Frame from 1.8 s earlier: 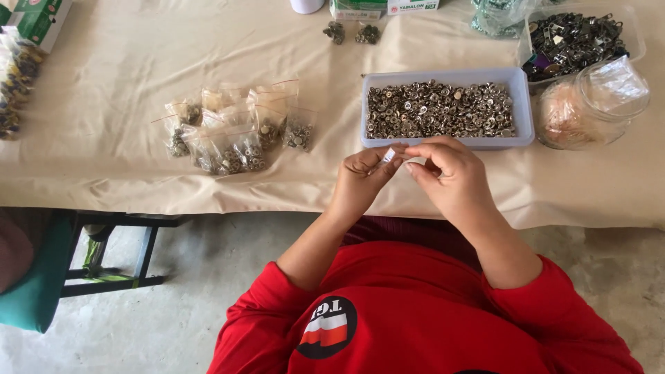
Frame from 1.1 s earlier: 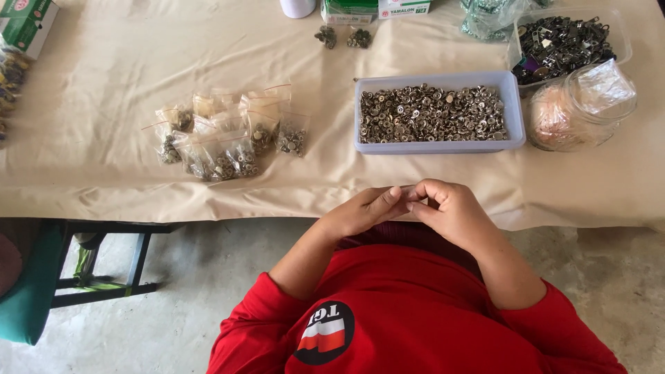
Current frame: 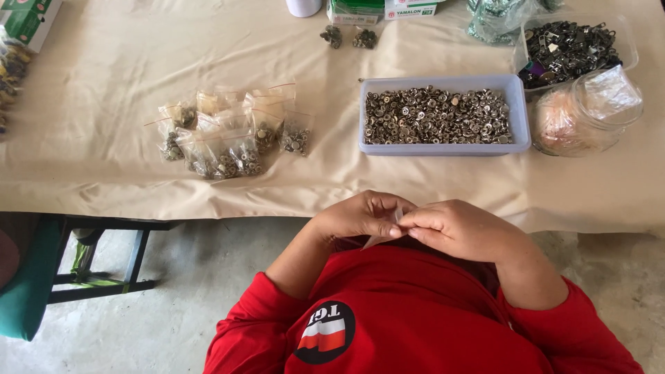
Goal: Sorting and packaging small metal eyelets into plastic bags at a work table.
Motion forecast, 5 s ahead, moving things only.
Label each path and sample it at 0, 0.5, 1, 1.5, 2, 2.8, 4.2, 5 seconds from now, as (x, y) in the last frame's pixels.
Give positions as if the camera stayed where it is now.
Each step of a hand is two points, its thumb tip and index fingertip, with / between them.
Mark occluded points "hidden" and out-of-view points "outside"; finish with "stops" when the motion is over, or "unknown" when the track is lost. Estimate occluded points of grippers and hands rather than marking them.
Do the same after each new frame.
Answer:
small clear plastic zip bag: (387, 230) (382, 101) (408, 97) (415, 103) (418, 106) stops
left hand: (400, 235)/(418, 210) (404, 113)/(389, 80) (422, 109)/(415, 81) (424, 119)/(419, 87) (426, 121)/(423, 90) stops
right hand: (413, 228)/(397, 229) (431, 103)/(418, 89) (444, 133)/(441, 108) (453, 109)/(446, 101) (446, 93)/(439, 85) (440, 100)/(434, 93) (435, 104)/(431, 92) (436, 100)/(429, 93)

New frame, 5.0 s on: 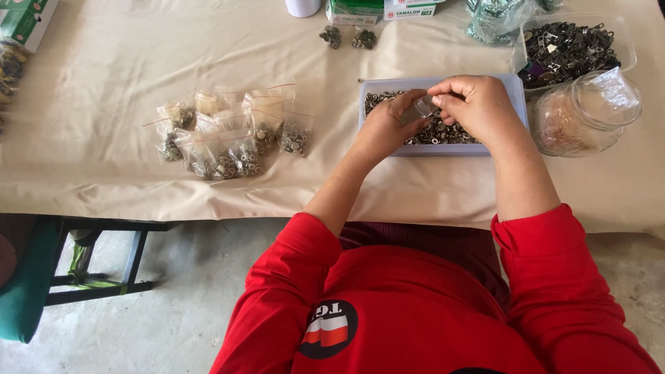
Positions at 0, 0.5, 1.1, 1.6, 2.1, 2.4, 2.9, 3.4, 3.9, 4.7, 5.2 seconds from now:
right hand: (438, 100)/(431, 93) (440, 98)/(432, 92) (436, 98)/(430, 92) (436, 96)/(431, 90) (437, 95)/(431, 91) (438, 92)/(427, 89) (445, 126)/(442, 114) (456, 105)/(456, 95) (454, 105)/(452, 95) (450, 102)/(449, 93) (450, 100)/(447, 91)

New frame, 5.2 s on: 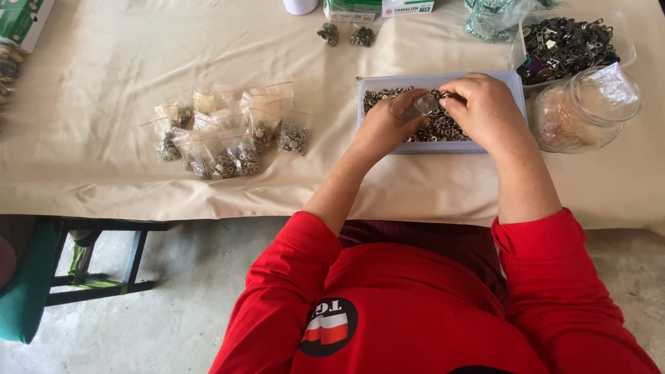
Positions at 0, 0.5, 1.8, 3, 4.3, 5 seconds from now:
right hand: (448, 97)/(446, 88) (442, 97)/(437, 85) (459, 115)/(456, 107) (448, 98)/(446, 91) (444, 92)/(439, 83) (449, 85)/(444, 79)

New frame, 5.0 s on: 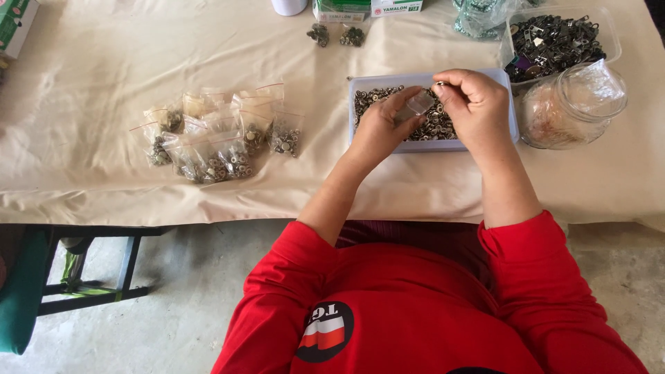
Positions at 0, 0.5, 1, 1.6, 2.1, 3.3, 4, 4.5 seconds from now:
right hand: (439, 83)/(434, 78) (433, 90)/(429, 82) (446, 104)/(438, 93) (450, 92)/(445, 88) (433, 101)/(428, 94) (429, 95)/(424, 86) (424, 101)/(418, 88) (441, 108)/(442, 95)

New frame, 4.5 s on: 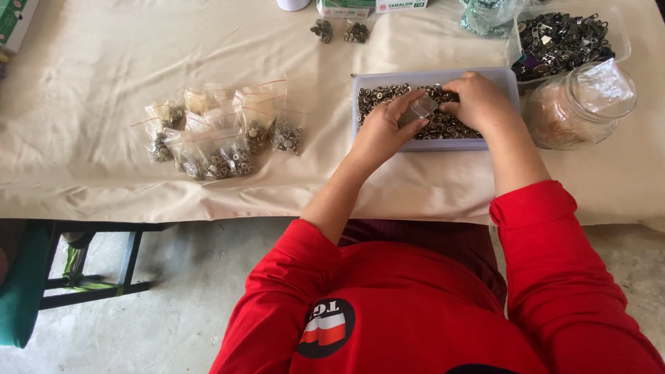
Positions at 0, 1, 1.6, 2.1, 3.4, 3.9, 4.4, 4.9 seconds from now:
right hand: (445, 107)/(446, 93) (451, 108)/(446, 99) (443, 97)/(435, 95) (447, 122)/(443, 114) (446, 96)/(444, 87) (436, 102)/(434, 92) (438, 105)/(427, 96) (439, 102)/(431, 99)

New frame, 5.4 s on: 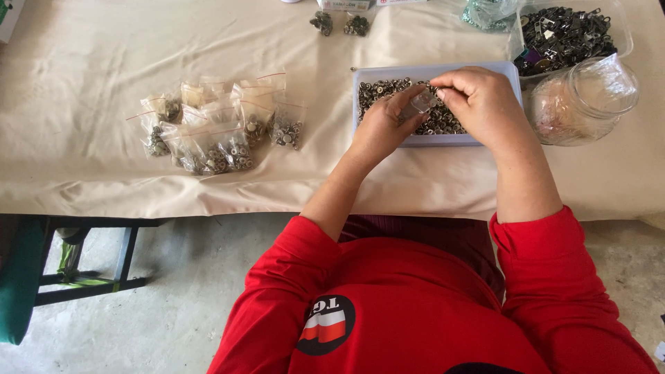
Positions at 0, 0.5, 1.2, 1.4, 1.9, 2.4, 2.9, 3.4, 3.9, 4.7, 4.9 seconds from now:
right hand: (445, 92)/(432, 82) (449, 91)/(430, 81) (444, 93)/(424, 84) (445, 92)/(426, 80) (453, 107)/(452, 96) (454, 104)/(451, 95) (442, 95)/(433, 89) (441, 94)/(428, 87) (442, 93)/(435, 86) (458, 88)/(448, 82) (459, 81)/(449, 75)

